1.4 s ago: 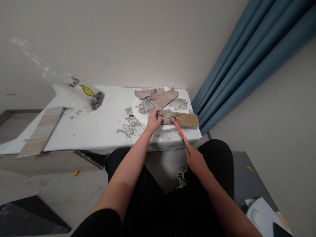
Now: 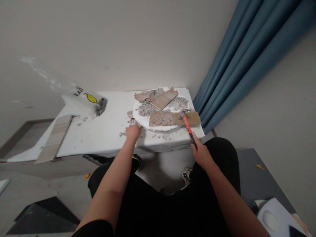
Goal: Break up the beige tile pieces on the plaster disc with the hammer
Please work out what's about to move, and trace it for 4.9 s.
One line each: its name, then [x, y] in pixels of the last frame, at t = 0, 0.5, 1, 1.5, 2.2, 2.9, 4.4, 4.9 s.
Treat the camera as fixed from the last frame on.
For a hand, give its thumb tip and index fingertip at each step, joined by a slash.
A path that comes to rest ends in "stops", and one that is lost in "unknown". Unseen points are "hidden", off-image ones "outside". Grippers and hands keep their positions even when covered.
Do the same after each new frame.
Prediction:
left hand: [139, 129]/[138, 127] [168, 121]/[168, 123] [173, 121]/[170, 124] [174, 121]/[170, 124] [175, 122]/[170, 125] stops

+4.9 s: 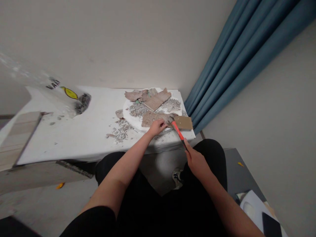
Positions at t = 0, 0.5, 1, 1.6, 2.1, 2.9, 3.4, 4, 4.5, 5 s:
claw hammer with red and black handle: [178, 132] [179, 133] [182, 128] [165, 105] [163, 107] [166, 108] stops
left hand: [169, 125]/[164, 127] [159, 124]/[162, 119] [155, 124]/[157, 119] [148, 118]/[149, 115] [150, 120]/[152, 119] [149, 125]/[150, 124] [155, 127]/[155, 127] [156, 127]/[157, 125] [143, 114]/[141, 116] [129, 123]/[127, 124]
right hand: [188, 151]/[186, 138] [186, 152]/[184, 140] [189, 146]/[188, 133] [174, 112]/[172, 103] [173, 112]/[171, 108] [158, 124]/[156, 126] stops

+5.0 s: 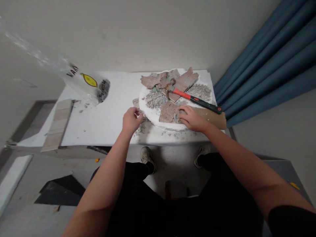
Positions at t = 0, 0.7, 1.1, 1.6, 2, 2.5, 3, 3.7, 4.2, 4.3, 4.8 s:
left hand: [146, 115]/[143, 116] [176, 122]/[175, 123] [177, 120]/[176, 121] [135, 122]/[132, 124] [141, 116]/[139, 113] [178, 124]/[176, 121] [179, 123]/[177, 118] [177, 124]/[176, 121] [137, 125]/[134, 129] [136, 130]/[133, 131] [147, 114]/[146, 113]
right hand: [182, 120]/[179, 122] [182, 120]/[179, 122] [182, 120]/[179, 122] [181, 123]/[179, 123] [182, 121]/[180, 124] [181, 121]/[178, 121] [183, 113]/[182, 115] [181, 117]/[181, 119] [183, 123]/[183, 125] stops

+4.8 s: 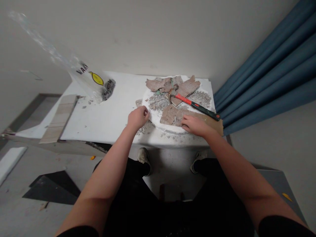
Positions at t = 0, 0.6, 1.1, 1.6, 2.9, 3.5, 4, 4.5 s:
left hand: [149, 115]/[148, 114] [180, 125]/[177, 124] [180, 125]/[177, 125] [179, 127]/[178, 128] [179, 126]/[178, 126] [180, 126]/[178, 127] [163, 110]/[161, 111] [169, 121]/[167, 119]

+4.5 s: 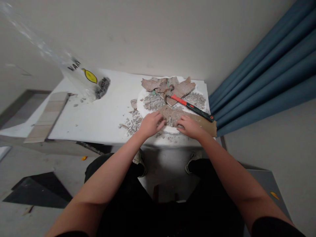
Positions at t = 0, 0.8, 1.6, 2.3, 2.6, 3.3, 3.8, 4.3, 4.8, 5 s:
left hand: [163, 121]/[162, 120] [176, 128]/[175, 127] [177, 127]/[179, 126] [178, 126]/[179, 125] [178, 124]/[178, 123] [177, 127]/[174, 126] [177, 125]/[174, 127] [177, 126]/[175, 126] [177, 122]/[174, 122] [158, 106]/[155, 108]
right hand: [177, 129]/[176, 128] [180, 125]/[180, 127] [180, 125]/[181, 126] [180, 125]/[181, 126] [180, 125]/[181, 126] [181, 125]/[181, 126] [181, 124]/[181, 125] [184, 123]/[180, 121] [183, 123]/[181, 122] [180, 127]/[179, 127]

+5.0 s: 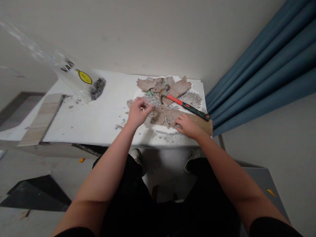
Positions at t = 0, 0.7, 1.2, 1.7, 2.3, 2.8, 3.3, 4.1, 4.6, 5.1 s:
left hand: [153, 107]/[150, 108] [130, 113]/[126, 111] [167, 125]/[168, 123] [172, 130]/[171, 128] [174, 130]/[172, 126] [147, 112]/[145, 114] [125, 123]/[124, 120] [162, 120]/[161, 118] [173, 132]/[173, 130] [173, 131]/[173, 130]

